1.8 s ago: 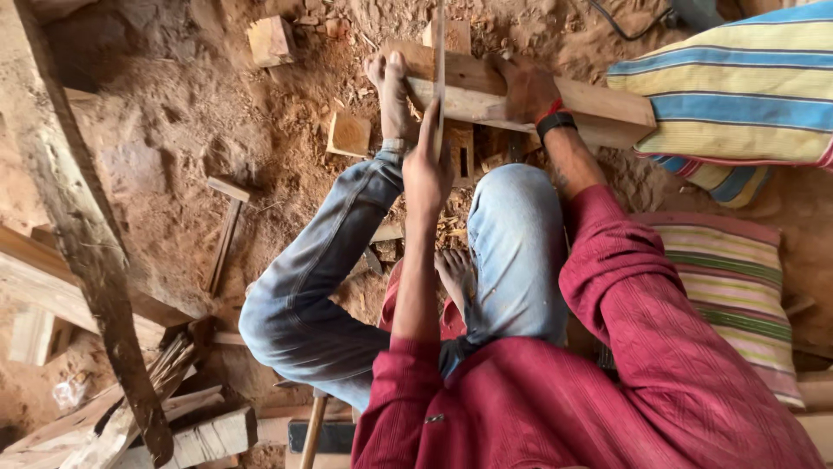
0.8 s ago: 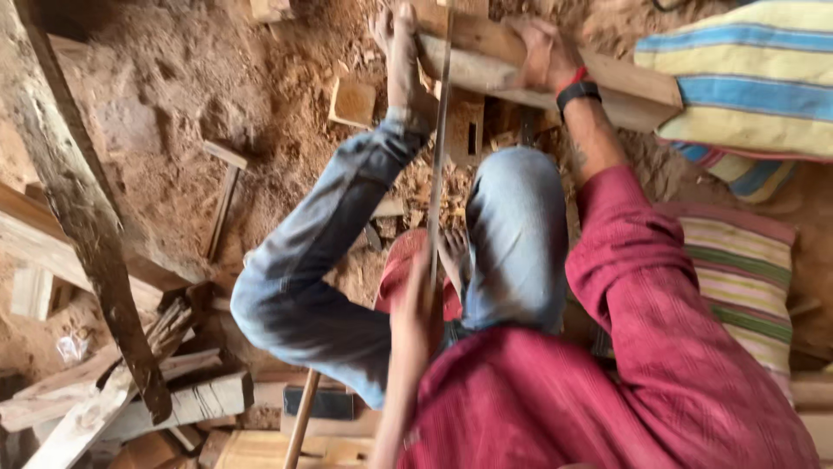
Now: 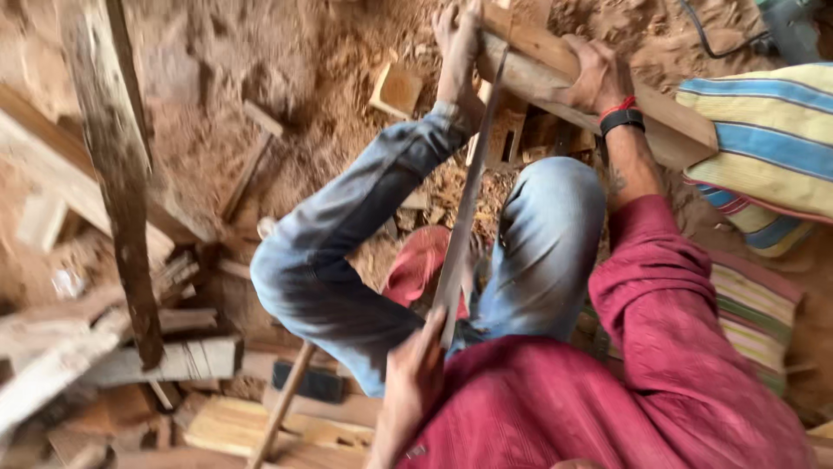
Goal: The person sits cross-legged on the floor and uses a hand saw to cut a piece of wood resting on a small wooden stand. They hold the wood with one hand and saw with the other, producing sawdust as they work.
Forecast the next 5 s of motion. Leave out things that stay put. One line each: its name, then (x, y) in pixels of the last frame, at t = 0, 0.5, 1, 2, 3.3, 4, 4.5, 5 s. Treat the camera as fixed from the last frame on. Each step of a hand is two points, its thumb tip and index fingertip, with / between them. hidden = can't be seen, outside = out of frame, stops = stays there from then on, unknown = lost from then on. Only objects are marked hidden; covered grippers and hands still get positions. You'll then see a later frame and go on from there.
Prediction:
hand saw: (466, 215) (501, 97) (521, 26) (462, 182) (451, 178) (460, 158) (471, 138) (520, 8)
left hand: (433, 341)/(437, 312) (485, 193)/(481, 150) (508, 86)/(509, 32) (428, 309)/(426, 276) (422, 295)/(411, 254) (431, 261)/(428, 231) (450, 236)/(445, 198) (502, 74)/(501, 27)
right hand: (542, 91)/(565, 33) (564, 73)/(567, 32) (566, 71)/(568, 32) (540, 88)/(560, 34) (525, 93)/(563, 33) (525, 94)/(560, 28) (532, 90)/(563, 27) (544, 80)/(562, 28)

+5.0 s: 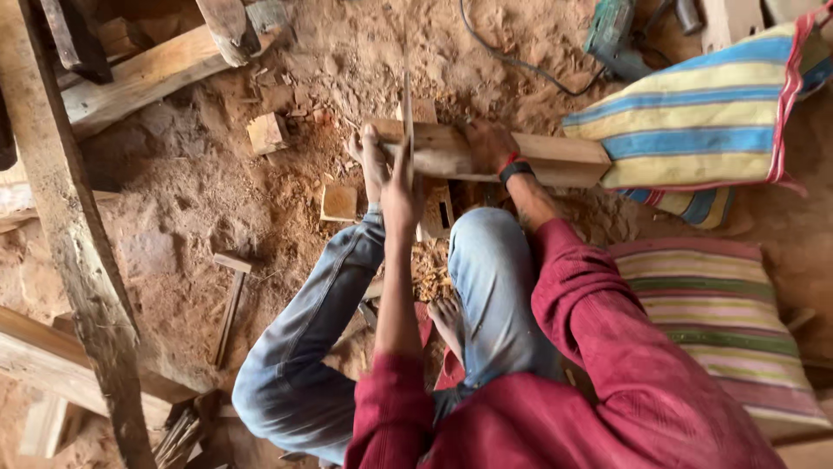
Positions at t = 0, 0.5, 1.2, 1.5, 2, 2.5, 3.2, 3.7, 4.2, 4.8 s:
hand saw: (407, 117) (406, 173) (407, 149) (408, 213) (408, 128) (405, 200) (407, 186) (416, 279) (409, 230) (410, 178)
left hand: (414, 165)/(399, 134) (412, 250)/(402, 211) (409, 221)/(398, 187) (421, 301)/(406, 264) (412, 167)/(401, 139) (409, 268)/(397, 234) (413, 263)/(398, 224) (426, 411)/(417, 380) (422, 324)/(407, 291) (420, 248)/(407, 206)
right hand: (455, 156)/(453, 117) (456, 154)/(450, 115) (450, 163)/(452, 116) (447, 169)/(453, 118) (445, 172)/(454, 119) (443, 170)/(450, 116) (447, 171)/(453, 121) (447, 173)/(456, 122) (452, 172)/(458, 126) (448, 167)/(456, 116)

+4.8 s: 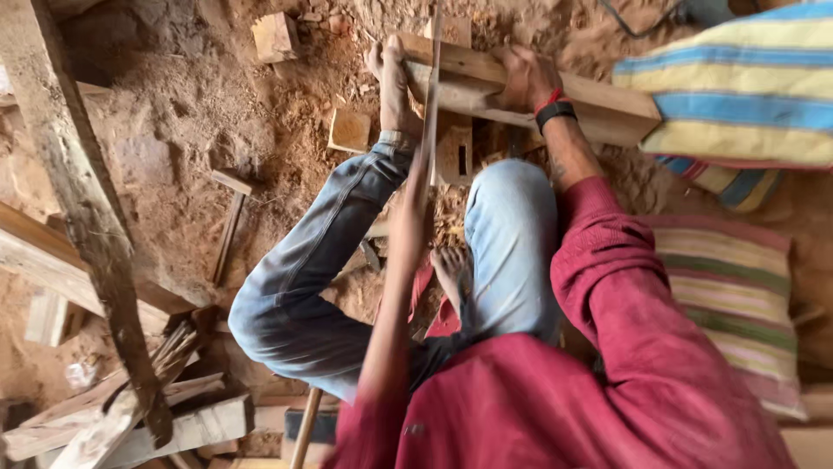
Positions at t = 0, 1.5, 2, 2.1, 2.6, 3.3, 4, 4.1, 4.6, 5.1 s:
hand saw: (431, 111) (406, 208) (425, 109) (414, 191) (433, 56) (430, 76) (430, 68) (420, 148) (435, 47) (416, 176)
left hand: (432, 192)/(424, 143) (405, 328)/(393, 300) (424, 181)/(416, 131) (408, 283)/(399, 249) (442, 110)/(423, 65) (439, 139)/(421, 100) (431, 130)/(421, 88) (413, 229)/(407, 185) (439, 96)/(427, 47) (424, 254)/(412, 223)
right hand: (473, 102)/(492, 42) (463, 105)/(485, 44) (464, 99)/(486, 35) (465, 109)/(489, 48) (486, 61)/(497, 43) (467, 108)/(489, 39) (465, 99)/(482, 30) (464, 107)/(489, 43) (469, 100)/(487, 31) (460, 103)/(480, 41)

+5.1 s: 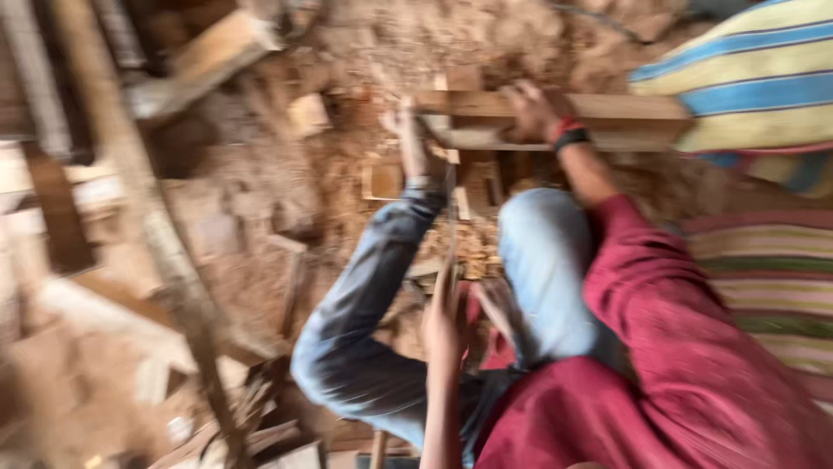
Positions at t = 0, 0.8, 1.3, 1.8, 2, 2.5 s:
hand saw: (452, 215) (451, 108) (455, 219) (453, 231) (460, 236) (460, 238)
left hand: (469, 288)/(453, 259) (465, 161)/(445, 128) (463, 330)/(452, 299) (470, 315)/(451, 285) (481, 336)/(461, 309) (478, 331)/(456, 302)
right hand: (484, 140)/(494, 82) (492, 140)/(502, 82) (488, 147)/(505, 85) (487, 134)/(503, 73) (485, 140)/(496, 72) (514, 135)/(489, 76)

